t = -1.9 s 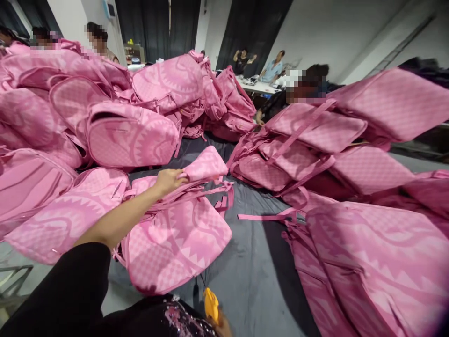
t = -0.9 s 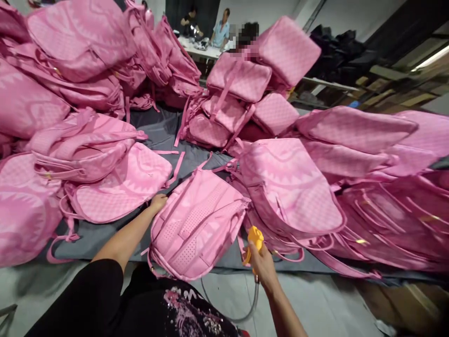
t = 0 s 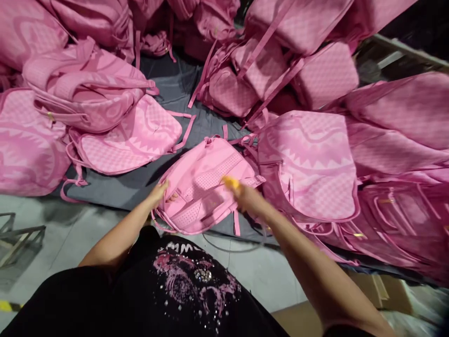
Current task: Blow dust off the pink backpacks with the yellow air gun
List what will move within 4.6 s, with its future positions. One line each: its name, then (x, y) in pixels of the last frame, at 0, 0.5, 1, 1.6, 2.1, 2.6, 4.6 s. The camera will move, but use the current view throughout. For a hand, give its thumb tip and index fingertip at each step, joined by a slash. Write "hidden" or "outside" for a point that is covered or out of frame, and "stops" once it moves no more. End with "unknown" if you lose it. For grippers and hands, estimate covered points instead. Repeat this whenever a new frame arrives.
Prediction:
yellow air gun: (231, 183) (270, 184) (244, 224) (217, 263) (191, 230) (207, 240) (188, 262)
pink shark-print backpack: (205, 185) (204, 185) (209, 186) (210, 186) (212, 184) (216, 185) (196, 170)
left hand: (172, 180)/(176, 194) (192, 206)/(194, 190) (197, 200)/(196, 201) (171, 183)/(172, 186) (178, 181)/(183, 188) (176, 178)/(183, 190) (182, 244)/(181, 244)
right hand: (218, 197)/(221, 201) (252, 195)/(254, 198) unknown

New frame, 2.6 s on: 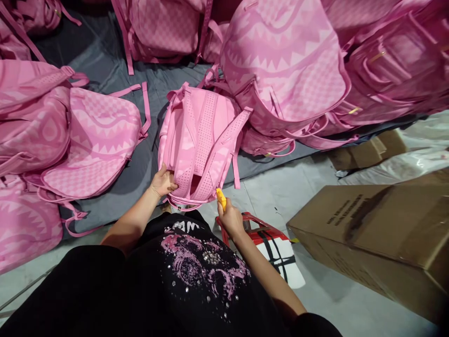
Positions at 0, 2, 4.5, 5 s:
yellow air gun: (221, 198) (213, 226) (198, 171) (225, 195)
pink shark-print backpack: (200, 146) (173, 144) (188, 153) (181, 150)
left hand: (162, 162)/(174, 170) (199, 216)/(198, 216) (190, 143)/(184, 144) (169, 129)/(166, 142)
right hand: (217, 206)/(221, 204) (206, 236)/(209, 232) (192, 177)/(199, 176) (220, 195)/(225, 201)

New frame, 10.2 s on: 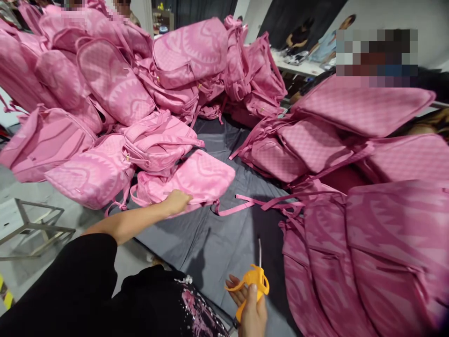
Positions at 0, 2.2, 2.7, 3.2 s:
yellow air gun: (253, 283) (335, 328) (299, 335) (210, 312)
pink shark-print backpack: (188, 183) (217, 225) (225, 234) hidden
left hand: (193, 199)/(193, 198) (216, 260)/(221, 253) (226, 281)/(234, 264) unknown
right hand: (252, 282)/(247, 275) (320, 324)/(314, 331) outside (204, 320)/(209, 324)

